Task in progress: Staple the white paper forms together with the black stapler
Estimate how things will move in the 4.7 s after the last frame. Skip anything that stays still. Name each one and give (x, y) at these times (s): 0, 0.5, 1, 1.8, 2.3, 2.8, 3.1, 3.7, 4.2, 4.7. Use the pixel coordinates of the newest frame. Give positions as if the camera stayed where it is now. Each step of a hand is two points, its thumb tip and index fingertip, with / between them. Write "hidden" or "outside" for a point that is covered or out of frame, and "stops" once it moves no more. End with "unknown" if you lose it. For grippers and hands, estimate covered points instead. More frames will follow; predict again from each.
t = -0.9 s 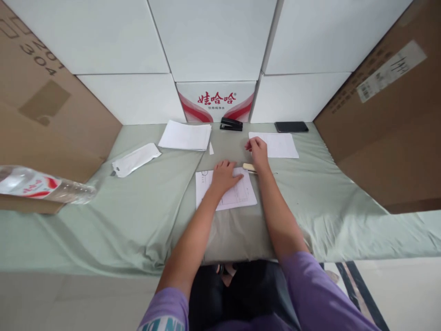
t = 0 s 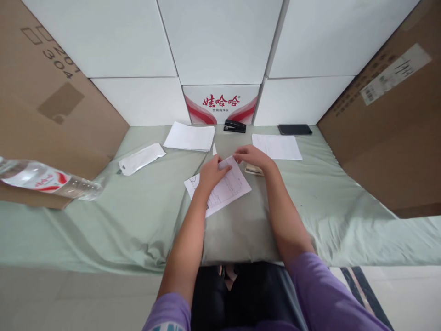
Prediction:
white printed form with QR code: (218, 186) (213, 192) (212, 175) (294, 123) (296, 120) (276, 145) (279, 142) (277, 146) stops
left hand: (231, 168)/(225, 164) (219, 159)/(219, 160) (188, 147)/(187, 152) (208, 152)/(206, 154) (212, 154)/(210, 157) (213, 155)/(211, 158) (214, 155)/(212, 158) (213, 157)/(213, 158) (212, 158)/(213, 162) (209, 156)/(210, 157)
right hand: (235, 153)/(235, 157) (224, 164)/(227, 168) (221, 167)/(222, 167) (288, 136)/(290, 133) (292, 138)/(290, 132) (277, 158)/(274, 155) (279, 152)/(278, 150) (271, 159)/(275, 155) (269, 155)/(275, 154) (267, 156)/(275, 153)

